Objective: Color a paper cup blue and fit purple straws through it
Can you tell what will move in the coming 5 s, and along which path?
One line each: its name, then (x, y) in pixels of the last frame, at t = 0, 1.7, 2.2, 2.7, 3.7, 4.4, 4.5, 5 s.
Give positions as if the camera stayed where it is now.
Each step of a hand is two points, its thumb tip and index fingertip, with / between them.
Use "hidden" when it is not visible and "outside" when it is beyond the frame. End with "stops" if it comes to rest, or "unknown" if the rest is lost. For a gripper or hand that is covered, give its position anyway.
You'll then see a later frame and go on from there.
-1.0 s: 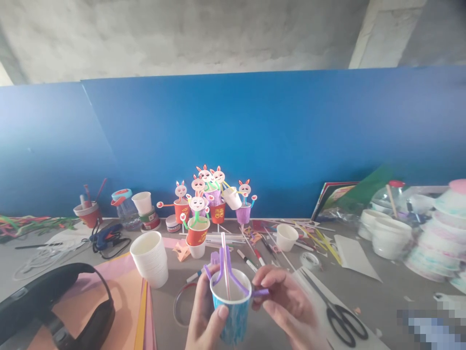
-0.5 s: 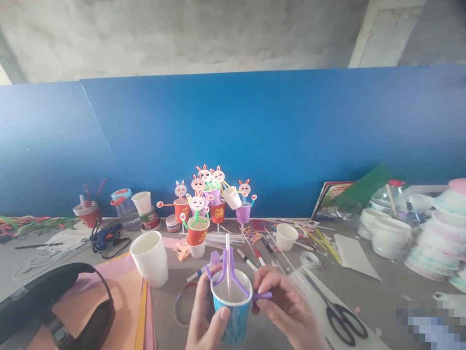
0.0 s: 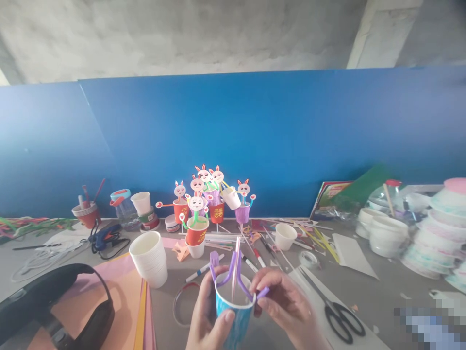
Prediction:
blue paper cup with purple straws: (234, 309) (237, 298) (236, 321) (237, 328) (239, 333) stops
right hand: (261, 297)/(260, 294) (258, 293)/(254, 301) (255, 314)/(256, 322) (252, 325)/(259, 329) (264, 331)/(259, 330) stops

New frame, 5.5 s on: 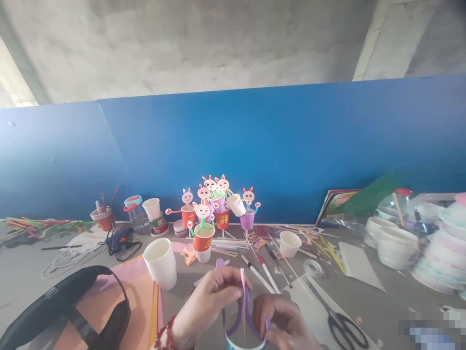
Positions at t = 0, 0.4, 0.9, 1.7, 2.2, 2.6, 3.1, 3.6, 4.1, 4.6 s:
blue paper cup with purple straws: (245, 339) (246, 339) (244, 342) (245, 343) (248, 330) (243, 320) (237, 310) (236, 313) (234, 313) (231, 318)
left hand: (243, 293)/(248, 291) (242, 290)/(248, 284) (240, 294)/(247, 293) (239, 297)/(247, 289) (225, 296)/(236, 291) (235, 329)/(239, 286) (233, 320)/(230, 279) (231, 320)/(230, 281) (229, 321)/(229, 283) (224, 327)/(228, 290)
right hand: (265, 338)/(264, 340) (264, 337)/(265, 340) (263, 343)/(260, 345) (264, 337)/(261, 341) (267, 323)/(264, 331) (263, 306)/(261, 313) (257, 289)/(258, 300) (256, 290)/(256, 298) (255, 291)/(255, 301) (254, 298)/(253, 305)

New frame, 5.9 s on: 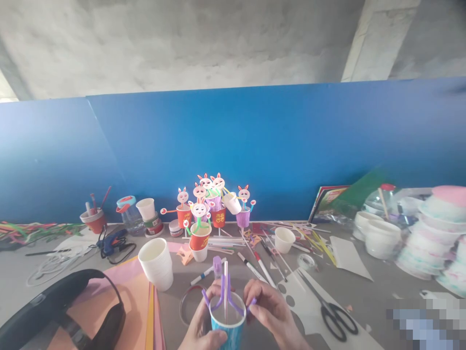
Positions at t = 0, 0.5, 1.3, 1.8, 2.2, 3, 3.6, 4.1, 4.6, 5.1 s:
left hand: (222, 335)/(227, 299) (220, 332)/(226, 297) (220, 332)/(225, 299) (217, 321)/(225, 288) (216, 319)/(226, 284) (217, 319)/(226, 283) (220, 323)/(226, 280) (220, 324)/(224, 282) (221, 325)/(224, 282) (219, 316)/(225, 281)
right hand: (251, 306)/(250, 313) (248, 316)/(248, 313) (247, 316)/(249, 314) (244, 316)/(247, 310) (244, 313)/(249, 310) (246, 312)/(251, 312) (243, 310)/(250, 311) (243, 311)/(249, 311) (244, 314)/(249, 310) (245, 315)/(251, 313)

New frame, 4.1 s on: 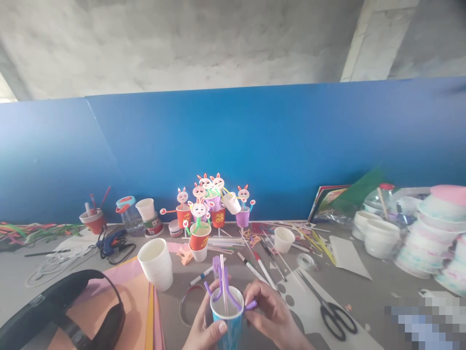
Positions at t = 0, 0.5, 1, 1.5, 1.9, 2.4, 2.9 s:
blue paper cup with purple straws: (227, 316) (227, 316) (226, 315) (224, 314) (224, 312) (229, 312) (240, 319)
left hand: (220, 324)/(223, 282) (221, 324)/(224, 282) (219, 316)/(224, 280) (217, 313)/(222, 280) (216, 308)/(221, 279) (221, 299)/(219, 275) (241, 310)/(230, 281)
right hand: (243, 311)/(249, 311) (244, 313)/(248, 310) (245, 314)/(251, 313) (247, 314)/(252, 313) (249, 309)/(253, 309) (248, 291)/(249, 298) (269, 270)/(272, 274)

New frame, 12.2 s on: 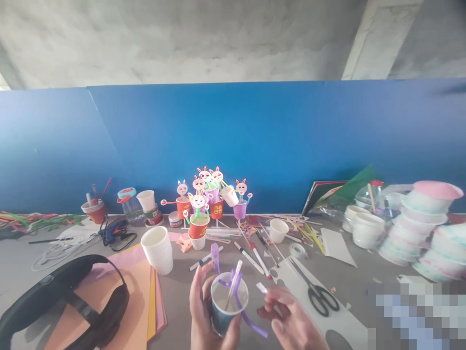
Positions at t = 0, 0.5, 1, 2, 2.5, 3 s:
left hand: (228, 304)/(201, 269) (230, 302)/(203, 275) (230, 304)/(204, 282) (229, 300)/(200, 281) stops

